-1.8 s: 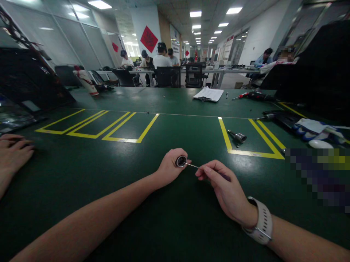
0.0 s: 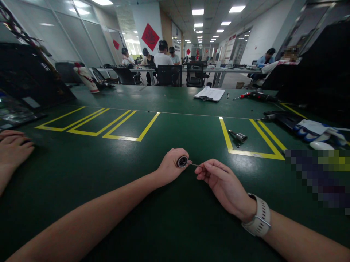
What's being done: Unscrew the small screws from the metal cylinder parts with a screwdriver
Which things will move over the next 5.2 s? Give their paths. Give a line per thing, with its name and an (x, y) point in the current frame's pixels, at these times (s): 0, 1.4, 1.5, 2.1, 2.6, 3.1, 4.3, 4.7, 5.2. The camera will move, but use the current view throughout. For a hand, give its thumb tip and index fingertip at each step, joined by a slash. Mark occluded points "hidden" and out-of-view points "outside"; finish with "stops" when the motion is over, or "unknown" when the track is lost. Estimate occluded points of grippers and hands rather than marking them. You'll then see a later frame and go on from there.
purple-handled screwdriver: (208, 169) (207, 168) (209, 168) (209, 170) (211, 174) (212, 174) (215, 174) (212, 174) (213, 170)
right hand: (206, 163)/(203, 167) (205, 165)/(203, 168) (204, 165)/(202, 169) (206, 165)/(204, 170) (206, 170)/(201, 174) (206, 170)/(202, 176) (208, 168)/(208, 178) (206, 169)/(208, 180) (208, 168)/(208, 173)

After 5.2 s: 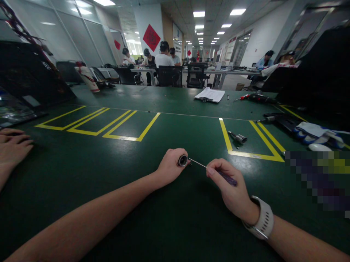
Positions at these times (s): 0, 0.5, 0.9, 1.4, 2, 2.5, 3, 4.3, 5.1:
metal cylinder part: (183, 160) (184, 151) (186, 151) (186, 152) stops
purple-handled screwdriver: (214, 171) (210, 157) (203, 159) (208, 153) (209, 155) (206, 162) (210, 159) (210, 155) (212, 157)
left hand: (189, 161)/(186, 161) (188, 154)/(187, 154) (191, 152)/(188, 152) (192, 154)/(189, 154) (193, 155)/(189, 156) (190, 155)/(189, 157) stops
right hand: (208, 169)/(208, 174) (203, 155)/(201, 161) (198, 159)/(196, 164) (206, 149)/(204, 154) (206, 151)/(205, 157) (200, 162)/(199, 168) (203, 158)/(202, 164) (207, 149)/(206, 155) (212, 152)/(212, 158)

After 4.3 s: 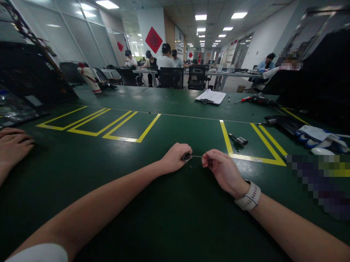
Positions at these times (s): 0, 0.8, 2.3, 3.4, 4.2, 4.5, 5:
purple-handled screwdriver: (209, 158) (212, 160) (213, 164) (208, 161) (208, 162) (207, 157) (208, 158)
right hand: (207, 152)/(206, 158) (212, 155)/(212, 161) (209, 159)/(214, 169) (202, 159)/(200, 162) (200, 160)/(199, 165) (205, 154)/(203, 157) (204, 155)/(203, 158)

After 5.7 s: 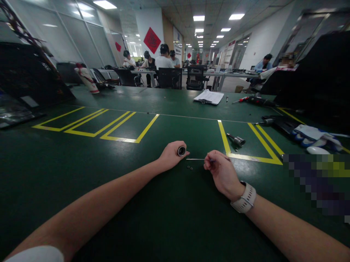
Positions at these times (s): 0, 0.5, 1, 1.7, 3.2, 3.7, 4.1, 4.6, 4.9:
metal cylinder part: (181, 151) (181, 154) (183, 160) hidden (161, 250) (168, 209) stops
purple-handled screwdriver: (208, 159) (211, 156) (214, 155) (215, 153) (210, 231) (210, 256) outside (210, 243) outside
left hand: (189, 154)/(184, 154) (185, 160)/(184, 157) (190, 165)/(189, 160) (171, 168)/(170, 170) outside/(170, 254) (171, 225)/(181, 199) (170, 219)/(179, 193) stops
right hand: (208, 154)/(209, 159) (210, 151)/(211, 155) (211, 151)/(212, 155) (214, 148)/(214, 152) (196, 207)/(202, 238) (186, 230)/outside (204, 255)/outside (189, 220)/(195, 251) (180, 258)/outside

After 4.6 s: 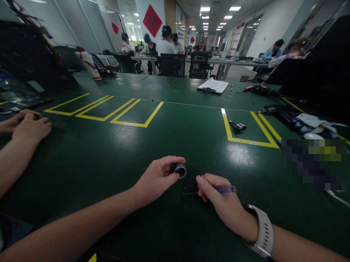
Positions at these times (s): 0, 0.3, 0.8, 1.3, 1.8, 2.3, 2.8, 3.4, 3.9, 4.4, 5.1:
purple-handled screwdriver: (212, 191) (207, 211) (207, 215) (207, 220) (203, 222) (204, 221) (205, 221) (213, 185) (209, 202) (211, 207) (206, 210)
small black screw: (184, 194) (183, 192) (185, 176) hidden hidden hidden hidden hidden hidden hidden hidden
small black screw: (185, 188) (185, 188) (185, 188) (185, 188) (185, 188) (185, 188) (185, 188) (185, 188) (188, 187) (184, 171) hidden
left hand: (181, 176)/(186, 161) (181, 176)/(186, 161) (182, 177)/(186, 162) (186, 179)/(189, 168) (185, 177)/(190, 168) (185, 177)/(190, 167) (185, 178)/(190, 167) (184, 176)/(184, 158) (183, 169)/(185, 157) (183, 173)/(186, 159) (187, 171)/(189, 165)
right hand: (196, 176)/(200, 197) (190, 199)/(198, 217) (192, 206)/(195, 216) (188, 205)/(193, 214) (185, 210)/(192, 218) (186, 207)/(192, 217) (186, 205)/(194, 217) (199, 171)/(202, 191) (193, 187)/(201, 205) (197, 196)/(194, 206) (189, 198)/(191, 206)

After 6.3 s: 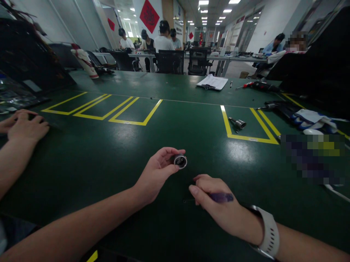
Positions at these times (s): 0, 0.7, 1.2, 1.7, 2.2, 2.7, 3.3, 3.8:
metal cylinder part: (180, 162) (187, 169) (186, 171) (186, 169) stops
purple-handled screwdriver: (211, 198) (216, 202) (215, 205) (215, 203) (219, 184) (218, 174) (219, 176) (218, 177)
small black screw: (185, 202) (189, 168) hidden hidden hidden hidden hidden hidden
left hand: (183, 166)/(180, 154) (187, 172)/(191, 158) (188, 173)/(192, 161) (187, 175)/(191, 159) (187, 175)/(191, 159) (188, 174)/(191, 158) (188, 175)/(191, 158) (187, 171)/(189, 157)
right hand: (190, 188)/(201, 209) (203, 189)/(200, 198) (199, 192)/(199, 200) (199, 190)/(198, 201) (204, 172)/(204, 187) (206, 162)/(203, 177) (207, 162)/(203, 178) (208, 164)/(203, 179)

